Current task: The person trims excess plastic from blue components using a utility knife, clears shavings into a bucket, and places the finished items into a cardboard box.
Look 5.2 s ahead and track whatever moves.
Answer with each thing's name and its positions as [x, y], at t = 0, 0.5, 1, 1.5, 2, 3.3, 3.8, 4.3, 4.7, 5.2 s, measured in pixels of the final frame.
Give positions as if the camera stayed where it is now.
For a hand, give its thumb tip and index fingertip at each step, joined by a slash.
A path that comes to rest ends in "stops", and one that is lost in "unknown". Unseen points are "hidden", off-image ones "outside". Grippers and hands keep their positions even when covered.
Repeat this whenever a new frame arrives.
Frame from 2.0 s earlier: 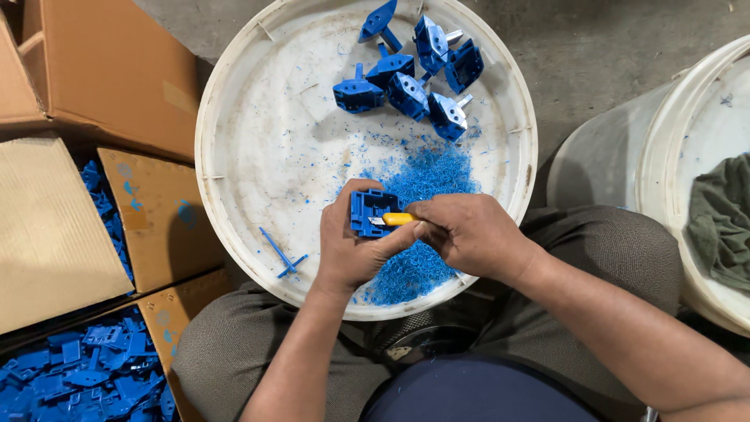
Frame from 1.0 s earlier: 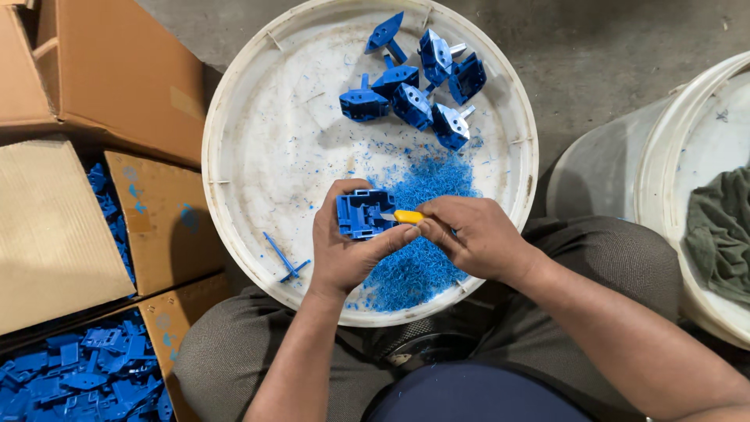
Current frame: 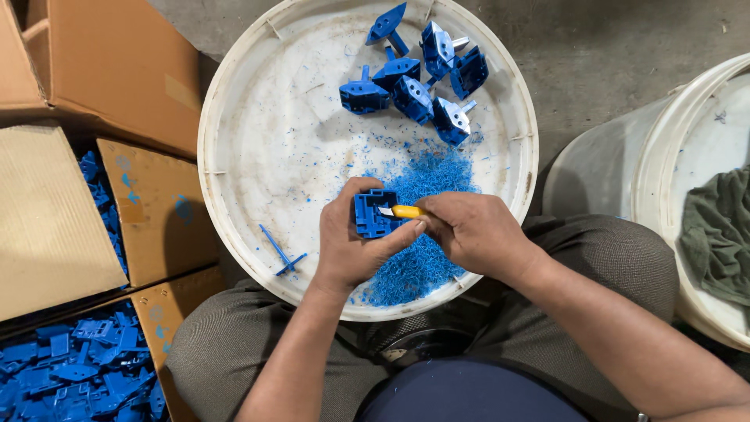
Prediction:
right hand: [422, 220]/[419, 209] [422, 213]/[429, 219] [422, 213]/[431, 219] [418, 216]/[426, 220] [420, 217]/[427, 220] [421, 205]/[424, 217] [425, 214]/[425, 219] [420, 221]/[420, 220] [414, 222]/[423, 222] [420, 218]/[424, 223]

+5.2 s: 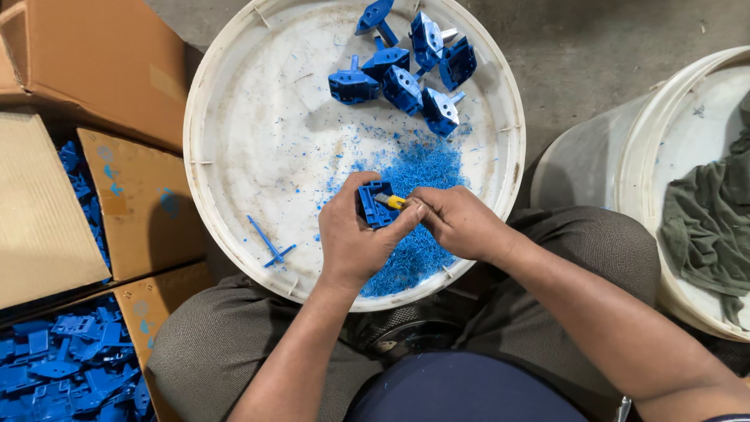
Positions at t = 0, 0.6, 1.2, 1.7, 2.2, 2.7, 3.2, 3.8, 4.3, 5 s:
left hand: [421, 208]/[383, 183] [424, 214]/[385, 192] [412, 210]/[379, 182] [417, 222]/[381, 182] [418, 224]/[382, 186] [402, 234]/[387, 191] [400, 240]/[388, 190] [405, 245]/[387, 193] [411, 230]/[385, 191] [414, 233]/[385, 192]
right hand: [412, 209]/[416, 214] [416, 217]/[415, 211] [412, 210]/[408, 189] [421, 214]/[406, 190] [418, 216]/[404, 197] [408, 220]/[402, 215] [406, 225]/[405, 204] [406, 225]/[407, 206] [409, 220]/[403, 201] [411, 218]/[411, 210]

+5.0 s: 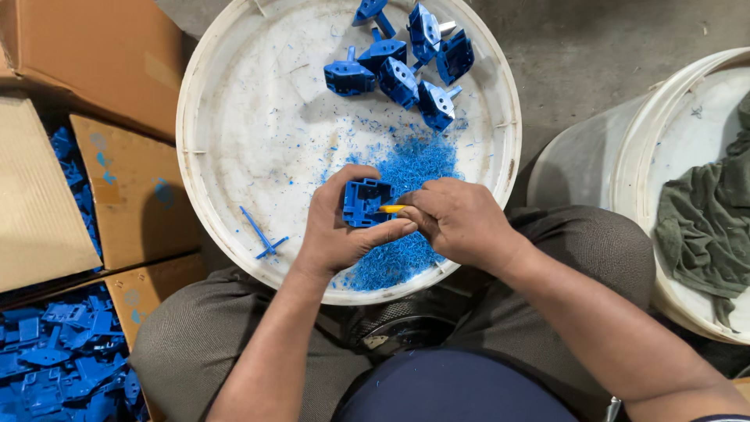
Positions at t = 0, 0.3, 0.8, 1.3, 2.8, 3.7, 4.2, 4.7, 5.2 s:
yellow utility knife: [394, 209] [398, 206] [397, 211] [428, 191] [439, 250] [435, 258] [438, 249] [433, 266] [449, 235]
blue plastic component: [367, 203] [369, 201] [369, 204] [388, 213] [405, 248] [406, 255] [397, 240] [395, 243] [396, 246]
left hand: [410, 228]/[382, 187] [419, 219]/[381, 182] [414, 232]/[379, 188] [400, 229]/[386, 201] [411, 233]/[409, 227] [414, 242]/[413, 236] [399, 234]/[385, 218] [401, 234]/[388, 221] [400, 233]/[402, 211]
right hand: [407, 214]/[407, 206] [410, 216]/[407, 208] [410, 217]/[413, 212] [417, 212]/[415, 180] [417, 272]/[432, 248] [412, 267]/[444, 266] [410, 276]/[446, 257] [412, 277]/[442, 271] [425, 249]/[427, 241]

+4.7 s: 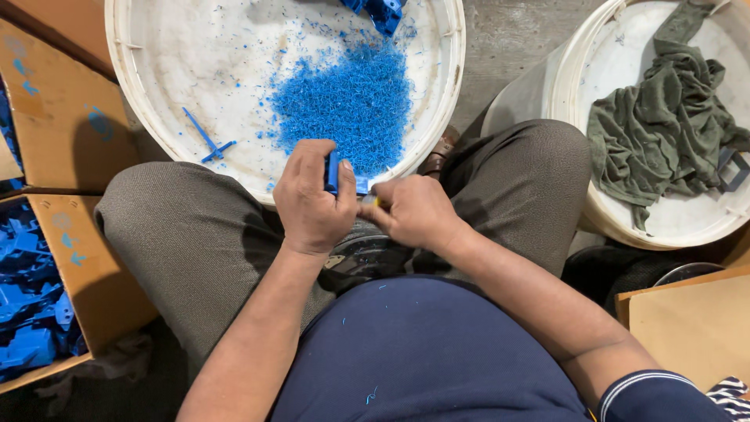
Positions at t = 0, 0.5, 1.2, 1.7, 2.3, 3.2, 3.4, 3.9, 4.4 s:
yellow utility knife: [376, 202] [395, 169] [385, 180] [384, 190] [383, 169] [384, 192] [387, 184] [394, 162] [462, 11]
blue plastic component: [337, 176] [339, 183] [341, 196] [348, 201] [335, 193] [337, 191] [325, 186] outside hidden
left hand: [345, 161]/[332, 144] [344, 160]/[346, 138] [349, 162]/[342, 165] [364, 172]/[354, 168] [335, 155]/[330, 147] [331, 154]/[325, 145] [313, 136]/[306, 129] outside [327, 87]/[322, 82]
right hand: [355, 211]/[385, 208] [369, 182]/[372, 175] [359, 207]/[390, 185] [361, 208]/[394, 195] [367, 194]/[385, 169] [354, 204]/[388, 197] [365, 208]/[395, 198] [378, 176]/[382, 161] [439, 23]/[456, 14]

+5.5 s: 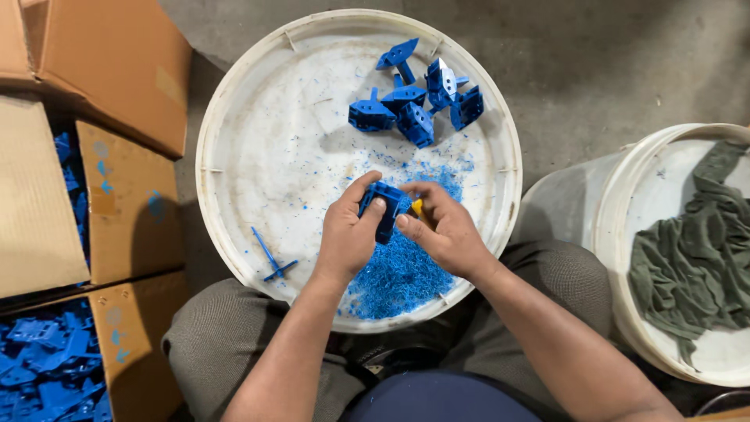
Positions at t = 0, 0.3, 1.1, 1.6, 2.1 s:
yellow utility knife: [417, 207] [409, 205] [416, 220] [422, 223] [403, 219]
blue plastic component: [386, 210] [389, 216] [382, 220] [346, 203] [378, 226]
left hand: [381, 200]/[381, 174] [382, 222]/[382, 196] [386, 209]/[376, 201] [347, 189]/[347, 180] [376, 192]/[373, 186]
right hand: [399, 221]/[402, 190] [397, 211]/[391, 192] [407, 218]/[408, 212] [416, 229]/[409, 218] [373, 268]/[398, 221]

